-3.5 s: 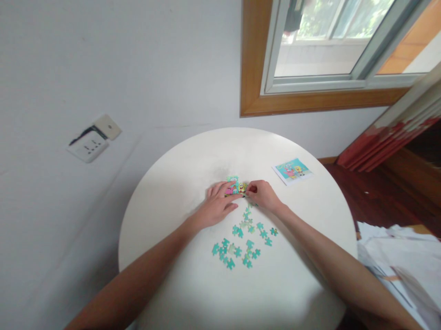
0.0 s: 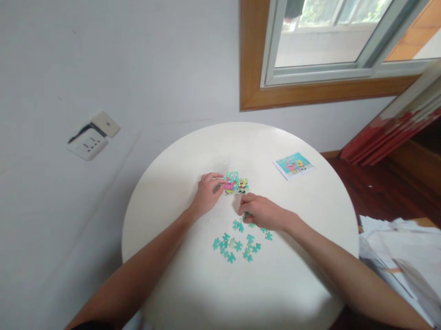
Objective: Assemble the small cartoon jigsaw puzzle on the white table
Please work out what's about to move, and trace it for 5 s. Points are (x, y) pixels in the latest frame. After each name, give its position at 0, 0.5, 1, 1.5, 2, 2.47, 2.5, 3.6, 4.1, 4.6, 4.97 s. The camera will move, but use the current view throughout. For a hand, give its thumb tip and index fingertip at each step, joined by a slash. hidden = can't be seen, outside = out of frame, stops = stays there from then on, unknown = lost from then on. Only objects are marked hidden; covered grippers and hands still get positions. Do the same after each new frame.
pale green jigsaw piece: hidden hidden (238, 206) (236, 197) (223, 192) (232, 196) (232, 199) (225, 192) stops
left hand: (223, 185)/(228, 184) (221, 184)/(227, 183) (231, 191)/(234, 190) (233, 198)/(232, 200) (222, 191)/(220, 195) (230, 199)/(226, 204) (232, 200)/(228, 205) (223, 193)/(227, 192) (224, 195)/(225, 196) (222, 193)/(225, 194) (222, 191)/(225, 193)
right hand: (246, 220)/(241, 218) (244, 219)/(241, 221) (241, 208)/(237, 211) (240, 199)/(239, 199) (247, 191)/(242, 190) (237, 198)/(236, 200) (235, 200)/(235, 201) (251, 180)/(249, 184) (250, 182)/(248, 186) (253, 180)/(250, 185) (258, 176)/(255, 180)

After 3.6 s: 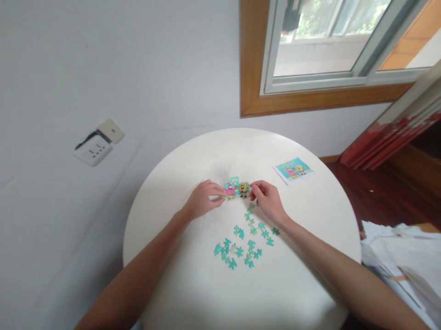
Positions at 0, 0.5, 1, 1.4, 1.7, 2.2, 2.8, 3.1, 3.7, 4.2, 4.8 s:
left hand: (224, 197)/(228, 197) (225, 200)/(226, 201) (224, 198)/(226, 199) (224, 196)/(226, 198) (217, 187)/(221, 187) (221, 188)/(222, 190) (221, 189)/(223, 191) (222, 190)/(223, 192) (223, 191)/(223, 192) stops
right hand: (252, 185)/(249, 189) (251, 186)/(249, 191) (254, 185)/(251, 190) (258, 181)/(255, 185) (261, 180)/(258, 181) (263, 180)/(260, 180) (266, 180)/(261, 180) (267, 181)/(261, 180) (267, 182)/(259, 180) (278, 218)/(274, 220) (278, 228)/(275, 229)

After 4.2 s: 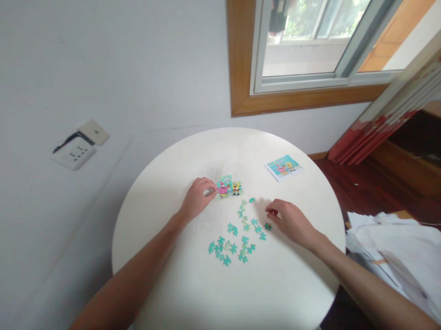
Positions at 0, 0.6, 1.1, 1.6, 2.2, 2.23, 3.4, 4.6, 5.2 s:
dark teal jigsaw piece: (267, 226) (265, 223) (243, 185) stops
right hand: (269, 214)/(266, 216) (271, 223)/(267, 225) (246, 184)/(244, 186) (245, 185)/(242, 187) (254, 181)/(247, 182) (254, 182)/(247, 182) (253, 185)/(243, 186) (255, 184)/(246, 185) (245, 219)/(247, 215)

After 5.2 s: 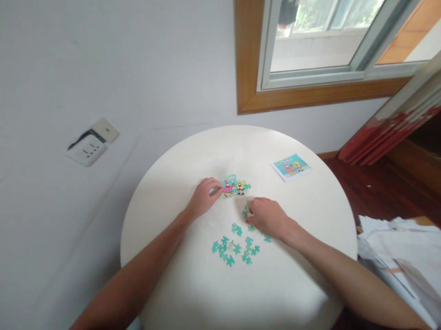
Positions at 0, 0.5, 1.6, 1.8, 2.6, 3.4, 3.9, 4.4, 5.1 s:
green and cream jigsaw piece: (247, 219) (245, 218) (250, 191) stops
right hand: (249, 220)/(252, 215) (250, 223)/(246, 217) (251, 187)/(249, 189) (253, 188)/(249, 190) (260, 184)/(251, 184) (267, 181)/(260, 182) (267, 181)/(260, 183) (267, 182)/(260, 183) (260, 251)/(258, 254)

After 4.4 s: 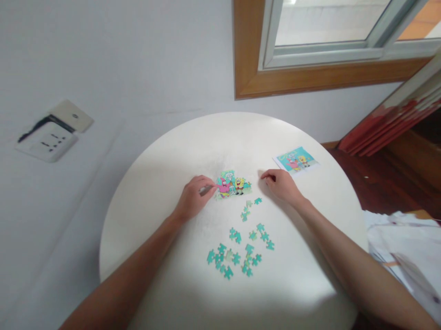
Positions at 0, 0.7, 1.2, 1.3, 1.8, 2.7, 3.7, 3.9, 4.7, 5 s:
turquoise jigsaw piece: (257, 259) (257, 259) (256, 243) (257, 209) (246, 178) stops
right hand: (269, 180)/(261, 181) (262, 261)/(260, 265) (265, 243)/(253, 246) (261, 215)/(254, 215) (247, 176)/(247, 178) (251, 175)/(248, 175) (261, 176)/(253, 177) (260, 177)/(253, 177) (260, 177)/(253, 178) (245, 195)/(238, 198)

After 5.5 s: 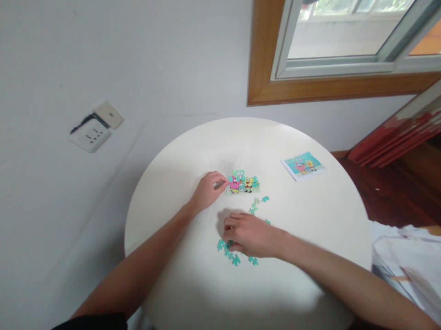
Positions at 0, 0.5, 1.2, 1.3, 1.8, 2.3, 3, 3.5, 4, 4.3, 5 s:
turquoise jigsaw piece: hidden hidden (222, 250) (224, 235) (240, 188) (237, 194) (224, 189) (227, 185) stops
left hand: (227, 183)/(227, 185) (227, 183)/(228, 185) (227, 183)/(227, 185) (225, 182)/(227, 184) (234, 187)/(235, 185) (235, 192)/(237, 190) (222, 186)/(223, 187) (225, 183)/(226, 183) (226, 183)/(228, 183) (226, 183)/(228, 183) (226, 183)/(225, 192)
right hand: (229, 252)/(229, 244) (230, 242)/(225, 240) (227, 250)/(227, 252) (230, 234)/(225, 238) (241, 193)/(242, 191) (245, 189)/(243, 190) (265, 176)/(261, 175) stops

